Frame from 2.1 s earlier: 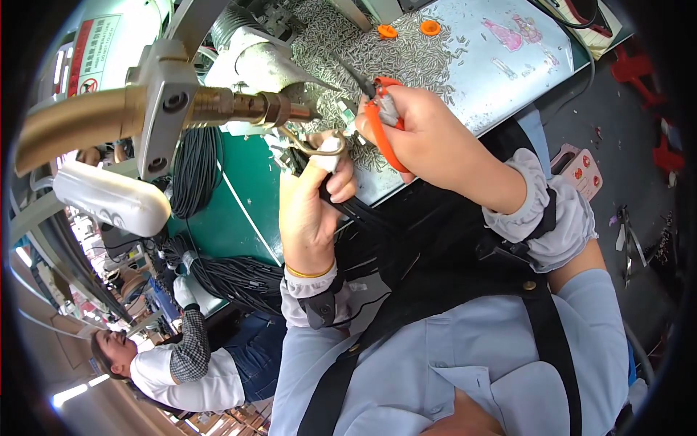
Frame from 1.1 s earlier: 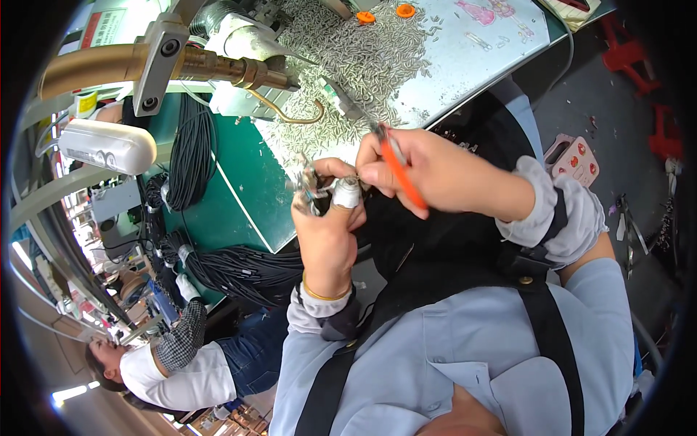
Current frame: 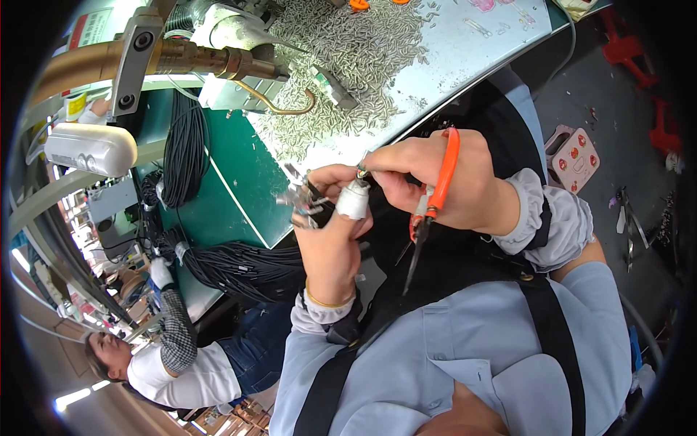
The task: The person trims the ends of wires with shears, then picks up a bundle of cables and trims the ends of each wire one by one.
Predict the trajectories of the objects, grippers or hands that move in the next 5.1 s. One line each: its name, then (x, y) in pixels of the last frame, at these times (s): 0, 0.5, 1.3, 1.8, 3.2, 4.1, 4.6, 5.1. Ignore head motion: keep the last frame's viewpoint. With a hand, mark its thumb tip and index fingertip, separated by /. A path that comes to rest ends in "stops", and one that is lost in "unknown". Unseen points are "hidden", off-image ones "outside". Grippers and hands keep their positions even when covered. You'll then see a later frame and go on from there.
orange-handled shears: (429, 207) (405, 180) (338, 55) (338, 57) (337, 53) (355, 60) (392, 124) (389, 123)
bundle of black cables with metal connectors: (311, 201) (299, 202) (319, 169) (320, 168) (319, 168) (319, 171) (316, 179) (338, 198)
left hand: (357, 195)/(341, 179) (344, 185)/(334, 170) (300, 104)/(299, 101) (303, 108)/(302, 105) (298, 103)/(302, 98) (306, 113)/(309, 105) (352, 164)/(352, 144) (370, 186)/(365, 160)
right hand: (385, 175)/(376, 163) (396, 200)/(419, 177) (326, 78)/(342, 79) (327, 79)/(342, 78) (331, 72)/(346, 74) (330, 83)/(344, 86) (367, 118)/(371, 102) (366, 137)/(394, 141)

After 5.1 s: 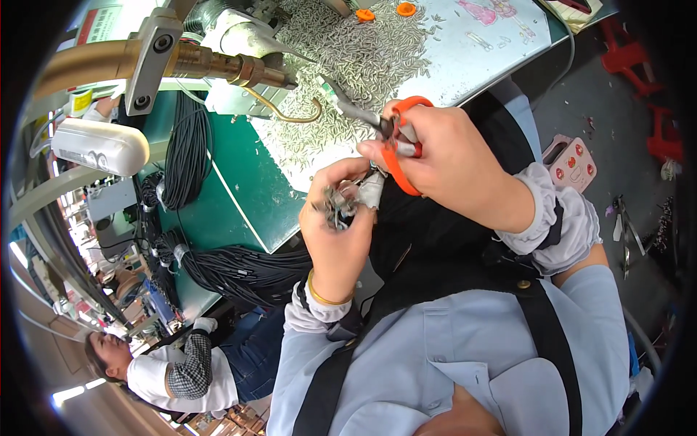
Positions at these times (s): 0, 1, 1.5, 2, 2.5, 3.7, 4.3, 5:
orange-handled shears: (392, 133) (423, 204) (411, 213) (416, 188) (405, 182) (340, 71) (395, 146) (399, 143)
bundle of black cables with metal connectors: (340, 205) (322, 190) (340, 223) (312, 216) (311, 176) (323, 175) (346, 195) (347, 221)
left hand: (371, 194)/(367, 168) (357, 188)/(355, 173) (373, 195)/(355, 183) (361, 204)/(348, 190) (343, 168)/(337, 158) (312, 117)/(306, 113) (372, 185)/(377, 157) (357, 193)/(356, 173)
right hand: (370, 146)/(396, 150) (388, 177)/(379, 161) (388, 178)/(387, 173) (395, 202)/(415, 181) (387, 202)/(413, 203) (331, 86)/(353, 91) (382, 140)/(385, 131) (375, 161)/(392, 175)

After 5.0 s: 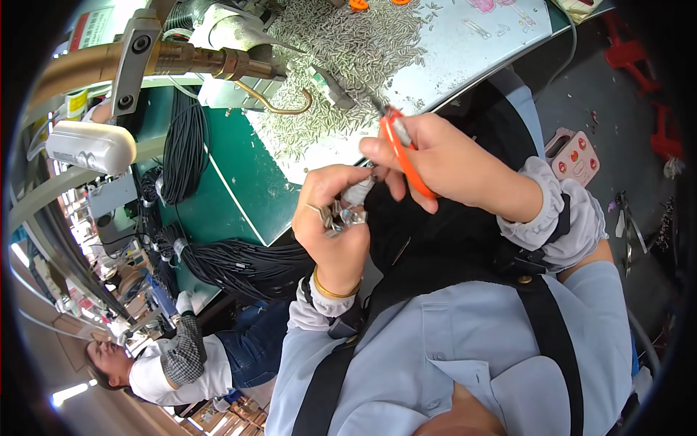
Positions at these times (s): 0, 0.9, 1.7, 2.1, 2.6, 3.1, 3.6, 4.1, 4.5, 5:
orange-handled shears: (394, 133) (415, 182) (396, 187) (341, 57) (340, 66) (354, 68) (388, 148) (406, 153) (434, 170) (400, 199)
bundle of black cables with metal connectors: (342, 214) (337, 226) (297, 203) (328, 172) (321, 169) (324, 170) (337, 186) (377, 206) (330, 192) (330, 181)
left hand: (353, 185)/(351, 164) (369, 193)/(348, 176) (343, 182)/(332, 168) (299, 102)/(301, 98) (297, 108)/(298, 110) (303, 117)/(306, 111) (358, 172)/(367, 149) (408, 197)/(415, 182) (366, 177)/(349, 158) (365, 183)/(359, 169)
right hand: (369, 152)/(388, 166) (384, 171)/(385, 168) (388, 208)/(416, 209) (330, 77)/(348, 82) (333, 79)/(352, 83) (335, 87)/(355, 91) (380, 141)/(380, 140) (393, 167)/(401, 167) (393, 155)/(390, 157) (380, 176)/(389, 173)

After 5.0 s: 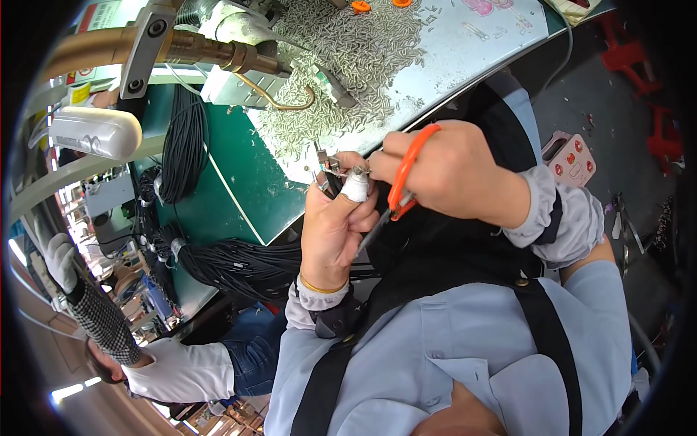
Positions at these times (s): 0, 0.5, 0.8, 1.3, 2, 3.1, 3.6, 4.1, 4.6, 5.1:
orange-handled shears: (399, 196) (404, 174) (424, 170) (403, 166) (333, 56) (379, 154) (393, 137) (385, 136) (409, 193) (405, 174)
bundle of black cables with metal connectors: (329, 179) (329, 208) (311, 189) (303, 164) (319, 166) (345, 189) (317, 196) (331, 204) (314, 190) (316, 204)
left hand: (363, 181)/(357, 167) (362, 178)/(348, 167) (353, 185)/(347, 170) (331, 154)/(334, 143) (298, 105)/(298, 100) (372, 180)/(372, 154) (361, 180)/(352, 162) (356, 183)/(352, 168) (353, 186)/(349, 169) (359, 186)/(341, 172)
right hand: (378, 173)/(388, 171) (381, 172)/(380, 160) (380, 180)/(392, 167) (382, 183)/(409, 178) (332, 75)/(338, 81) (384, 147)/(365, 132) (371, 144)/(395, 144) (354, 148)/(386, 180) (387, 174)/(362, 158) (379, 179)/(373, 162)

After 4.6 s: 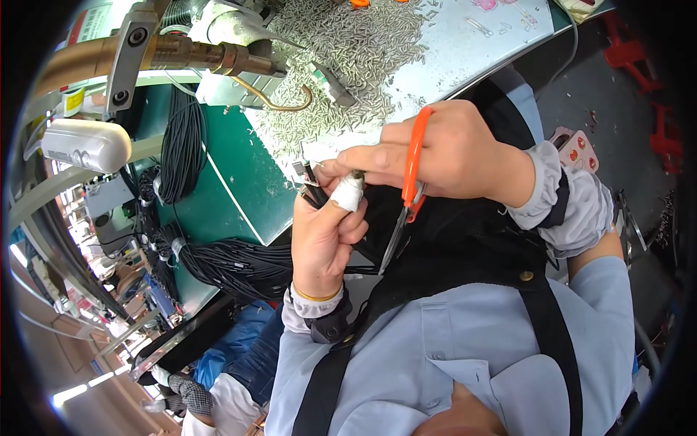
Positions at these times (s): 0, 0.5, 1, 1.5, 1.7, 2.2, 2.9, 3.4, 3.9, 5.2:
orange-handled shears: (412, 194) (407, 174) (397, 183) (385, 66) (333, 51) (334, 59) (413, 87) (403, 109) (409, 117) (425, 222)
bundle of black cables with metal connectors: (314, 190) (316, 205) (298, 202) (332, 173) (322, 167) (319, 167) (321, 178) (339, 196) (350, 197) (326, 200)
left hand: (354, 186)/(349, 168) (360, 185)/(342, 172) (348, 186)/(336, 171) (304, 109)/(302, 105) (301, 99)/(296, 97) (301, 106)/(298, 103) (358, 169)/(377, 159) (383, 201)/(390, 185) (384, 192)/(388, 175) (370, 203)/(366, 186)
right hand: (389, 174)/(363, 157) (381, 179)/(375, 162) (386, 200)/(408, 185) (362, 99)/(374, 103) (343, 73)/(343, 74) (341, 76)/(343, 77) (370, 104)/(381, 104) (370, 133)/(373, 136) (379, 132)/(389, 125) (410, 181)/(391, 172)

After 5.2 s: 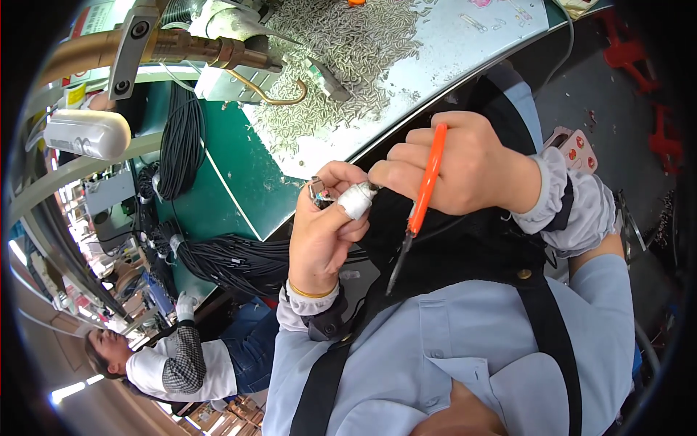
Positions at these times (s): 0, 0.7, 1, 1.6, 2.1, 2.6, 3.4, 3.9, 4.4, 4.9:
orange-handled shears: (418, 216) (417, 205) (409, 189) (417, 161) (395, 183) (328, 43) (345, 52) (434, 90) (393, 116) (414, 204)
bundle of black cables with metal connectors: (320, 194) (321, 216) (337, 223) (306, 221) (302, 189) (317, 164) (322, 164) (320, 169) (329, 199) (306, 183)
left hand: (364, 198)/(360, 181) (364, 207)/(347, 183) (366, 200)/(349, 178) (348, 198)/(334, 182) (335, 165)/(331, 156) (294, 93)/(297, 95) (303, 110)/(301, 96) (346, 153)/(352, 130) (347, 165)/(350, 153) (355, 179)/(347, 164)
right hand: (403, 175)/(384, 166) (394, 180)/(382, 172) (394, 188)/(387, 177) (380, 183)/(397, 181) (379, 200)/(401, 196) (321, 68)/(334, 75) (328, 78)/(337, 82) (389, 84)/(396, 72) (365, 153)/(384, 172) (392, 167)/(376, 151)

